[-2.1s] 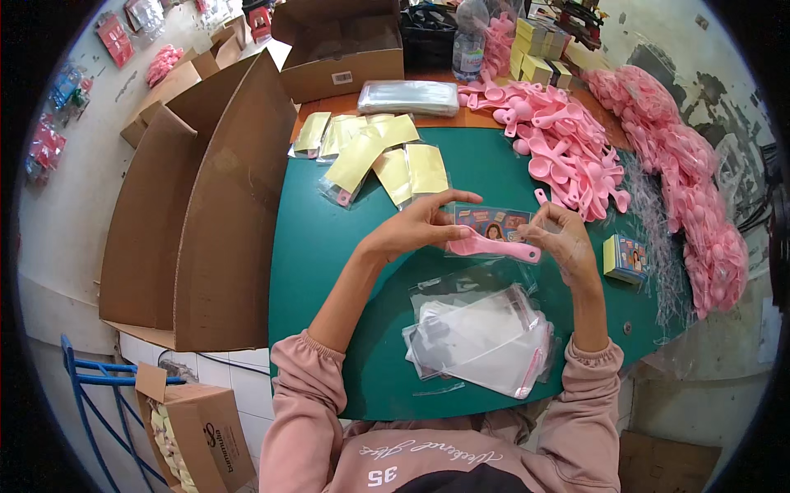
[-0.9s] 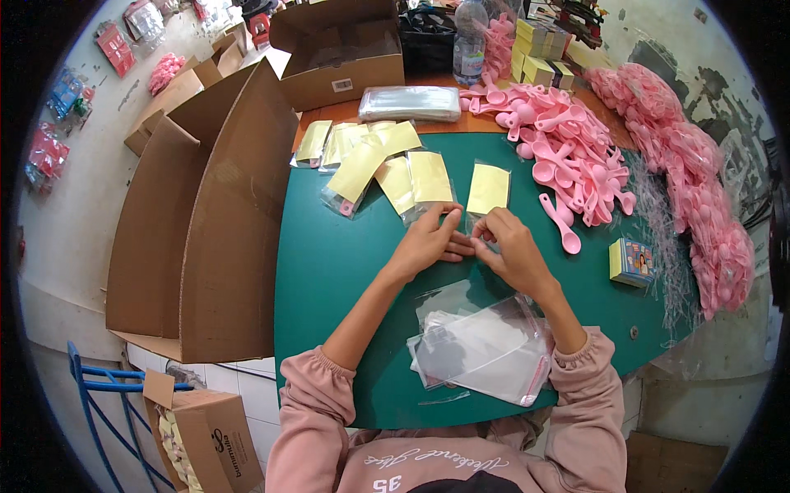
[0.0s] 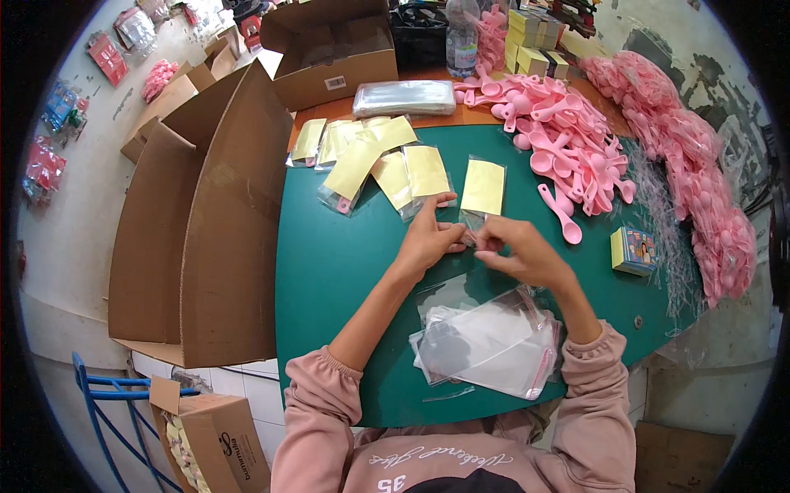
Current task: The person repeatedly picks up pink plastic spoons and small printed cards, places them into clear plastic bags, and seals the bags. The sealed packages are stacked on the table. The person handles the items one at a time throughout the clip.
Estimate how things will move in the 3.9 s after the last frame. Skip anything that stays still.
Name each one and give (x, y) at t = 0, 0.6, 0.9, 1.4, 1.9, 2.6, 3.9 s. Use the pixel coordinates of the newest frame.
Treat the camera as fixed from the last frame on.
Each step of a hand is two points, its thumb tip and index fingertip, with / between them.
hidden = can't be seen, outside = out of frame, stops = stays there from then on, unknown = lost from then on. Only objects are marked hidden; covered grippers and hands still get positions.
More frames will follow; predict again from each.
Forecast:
clear bag packed with pink spoon and card: (483, 192) (483, 187) (486, 197) (484, 205) (481, 207) (384, 150) (384, 150)
pink plastic spoon: (560, 213) (560, 213) (560, 213) (560, 213) (560, 213) (549, 203) (521, 209)
clear plastic bag: hidden hidden hidden hidden (500, 272) (500, 272) (464, 254)
left hand: (465, 226)/(458, 200) (461, 217)/(470, 214) (457, 233)/(455, 202) (470, 240)/(466, 237) (464, 234)/(455, 231) (436, 213)/(431, 186) (474, 235)/(473, 224)
right hand: (484, 256)/(490, 248) (494, 251)/(498, 214) (505, 235)/(507, 225) (503, 235)/(505, 234) (503, 230)/(507, 227) (543, 214)/(548, 195) (563, 199)/(560, 194)

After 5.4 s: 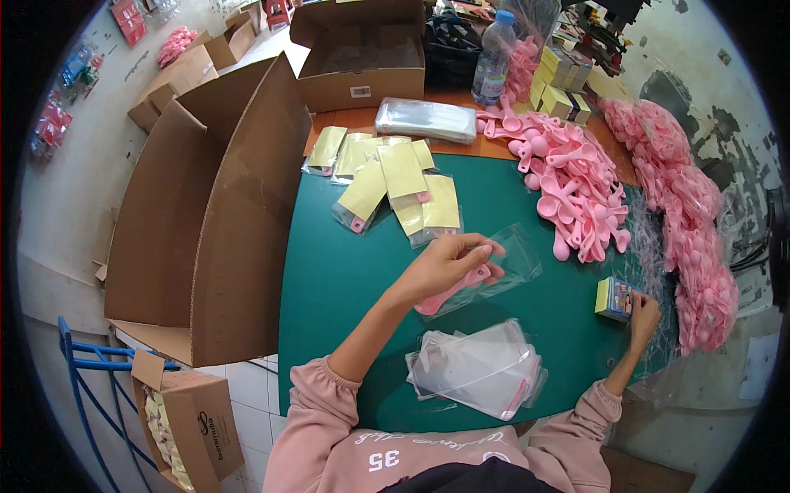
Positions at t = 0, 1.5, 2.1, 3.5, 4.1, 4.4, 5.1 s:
pink plastic spoon: (452, 288) (509, 272) hidden (494, 271) (502, 271) (500, 275) (499, 277)
clear plastic bag: (479, 274) (519, 267) (500, 249) (490, 256) (500, 258) (499, 259) (497, 247)
printed card with yellow back: (622, 297) (518, 257) (496, 234) (490, 237) (496, 241) stops
left hand: (489, 245)/(501, 258) (475, 265)/(482, 241) (476, 274)/(477, 255) (471, 289)/(466, 251) (461, 290)/(467, 272) (470, 278)/(469, 253) (472, 290)/(469, 281)
right hand: (634, 294)/(639, 297) (537, 273)/(539, 273) (494, 304)/(499, 281) (604, 258)/(606, 252) (510, 286)/(513, 277) (510, 286)/(512, 279) (509, 288)/(510, 286)

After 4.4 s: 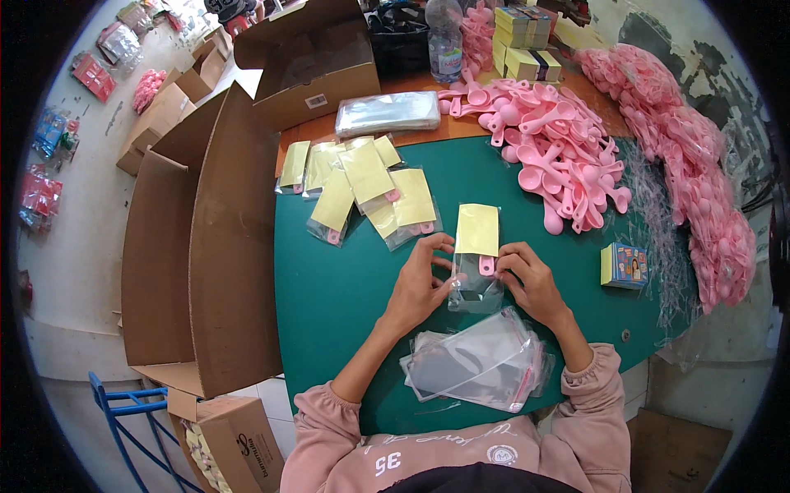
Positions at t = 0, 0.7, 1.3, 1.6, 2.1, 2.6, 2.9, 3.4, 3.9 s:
pink plastic spoon: (486, 263) (487, 263) (487, 264) (484, 257) (409, 191) stops
clear plastic bag: (476, 249) (476, 235) (473, 236) (472, 229) (389, 171) stops
printed card with yellow back: (476, 230) (475, 227) (472, 228) (472, 222) (386, 164) stops
clear plastic bag: hidden hidden hidden hidden (477, 347) (478, 340) (478, 327) (467, 325) (463, 326)
left hand: (456, 270)/(450, 245) (461, 282)/(456, 273) (460, 274)/(456, 263) (459, 265)/(465, 239) (458, 321)/(460, 282) (482, 334)/(490, 307) (474, 318)/(474, 305) (472, 306)/(467, 291) (472, 293)/(470, 277)
right hand: (501, 272)/(501, 265) (501, 273)/(502, 271) (499, 263)/(504, 259) (500, 256)/(498, 243) (497, 121)/(511, 95) (517, 230)/(520, 199) (503, 219)/(504, 203) (535, 236)/(529, 223) (536, 249)/(556, 240)

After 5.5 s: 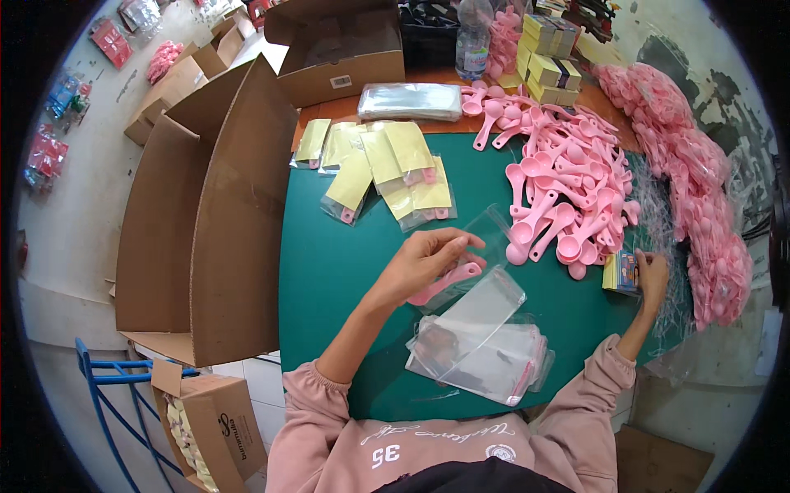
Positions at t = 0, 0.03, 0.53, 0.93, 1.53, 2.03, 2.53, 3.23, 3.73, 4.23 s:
pink plastic spoon: (444, 283) (443, 283) (442, 284) (445, 292) (445, 292) (448, 297) (450, 304) (474, 279) hidden hidden
clear plastic bag: (463, 261) (462, 261) (462, 262) (464, 273) (466, 278) (468, 287) (472, 296) (479, 273) (473, 236) (474, 238)
printed card with yellow back: (627, 272) (627, 272) (636, 267) (585, 233) (532, 254) (519, 266) (495, 289) (482, 272) (476, 223) (476, 229)
left hand: (464, 240)/(477, 248) (464, 240)/(477, 248) (465, 241)/(479, 250) (471, 253)/(482, 262) (471, 252)/(481, 265) (476, 261)/(479, 271) (483, 278)/(486, 273) (448, 273)/(459, 243) (452, 268)/(446, 246) (447, 280)/(445, 250)
right hand: (635, 251)/(644, 254) (635, 249)/(644, 254) (646, 258)/(657, 260) (612, 231)/(612, 232) (562, 241)/(562, 237) (544, 257)/(547, 254) (513, 286)/(520, 274) (500, 269)/(510, 270) (476, 301)/(470, 262) (456, 301)/(461, 287)

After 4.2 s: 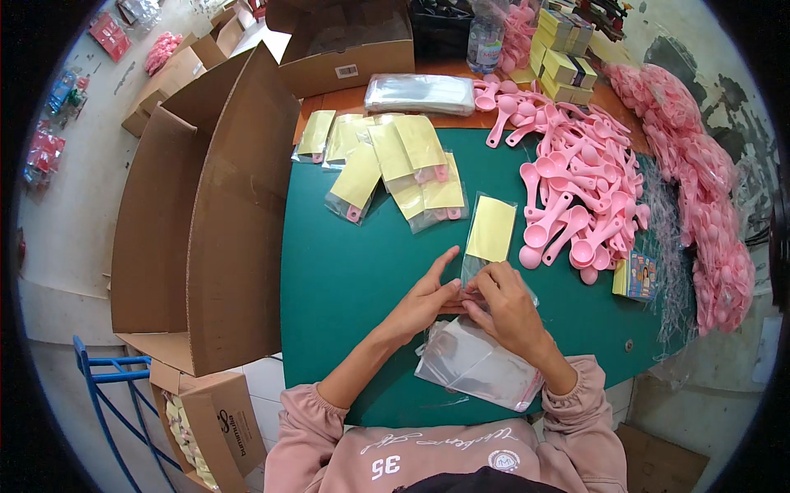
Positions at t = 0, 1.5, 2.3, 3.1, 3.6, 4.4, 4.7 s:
pink plastic spoon: hidden hidden (498, 275) (500, 279) (497, 282) (412, 180) (412, 180)
clear plastic bag: (489, 240) (488, 247) (490, 249) (490, 246) (486, 249) (397, 154) (397, 154)
printed card with yellow back: (490, 229) (488, 236) (492, 237) (490, 241) (485, 244) (396, 148) (396, 148)
clear plastic bag: hidden hidden hidden (477, 331) (477, 331) (487, 311) (481, 305)
left hand: (459, 282)/(456, 251) (464, 301)/(466, 249) (463, 284)/(479, 291) (466, 284)/(461, 278) (464, 284)/(466, 257) (499, 297)/(502, 270) (498, 290)/(500, 270)
right hand: (468, 305)/(474, 291) (480, 318)/(488, 307) (497, 300)/(503, 274) (507, 280)/(512, 279) (507, 281)/(506, 260) (575, 219)/(573, 208) (582, 224)/(582, 207)

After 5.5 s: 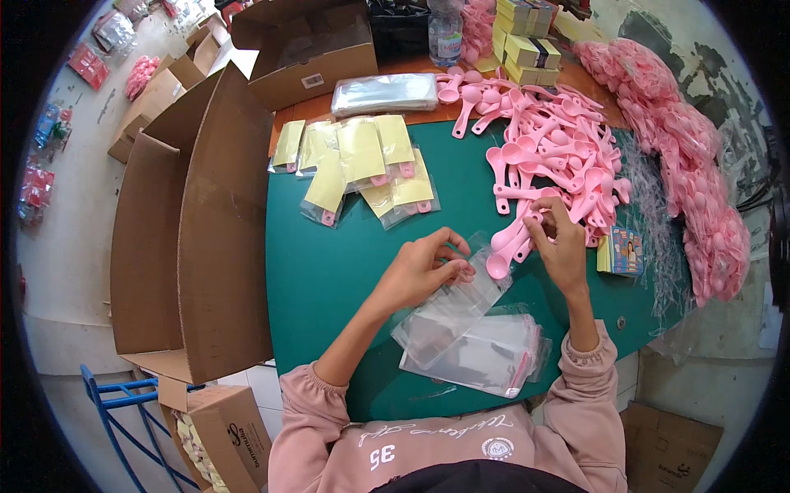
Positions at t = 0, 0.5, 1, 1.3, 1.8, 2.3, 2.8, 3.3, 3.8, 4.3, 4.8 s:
pink plastic spoon: (515, 246) (508, 242) (510, 245) (495, 255) (456, 276) (439, 286) (440, 286) (440, 288) (440, 292) stops
clear plastic bag: (449, 293) (447, 290) (449, 293) (451, 294) (459, 271) (454, 267) (456, 269) (456, 272) (456, 276) (455, 279) (457, 289)
printed card with yellow back: (627, 250) (627, 250) (627, 250) (627, 250) (627, 250) (627, 250) (627, 250) (627, 250) (625, 248) (639, 202) (530, 258)
left hand: (465, 265)/(462, 256) (468, 260)/(467, 247) (471, 264)/(471, 254) (477, 261)/(482, 251) (464, 240)/(477, 253) (462, 233)/(480, 247) (463, 237)/(480, 250) (467, 239)/(482, 253) (470, 242)/(482, 258) (473, 248)/(485, 260) (475, 251)/(485, 262)
right hand: (529, 220)/(533, 210) (539, 218)/(551, 209) (538, 222)/(554, 214) (523, 229)/(538, 220) (527, 254)/(502, 240) (645, 244)/(653, 239) (639, 222)/(639, 223) (663, 204)/(665, 197) (639, 248)/(642, 237) (658, 227)/(656, 218) (563, 243)/(552, 233)

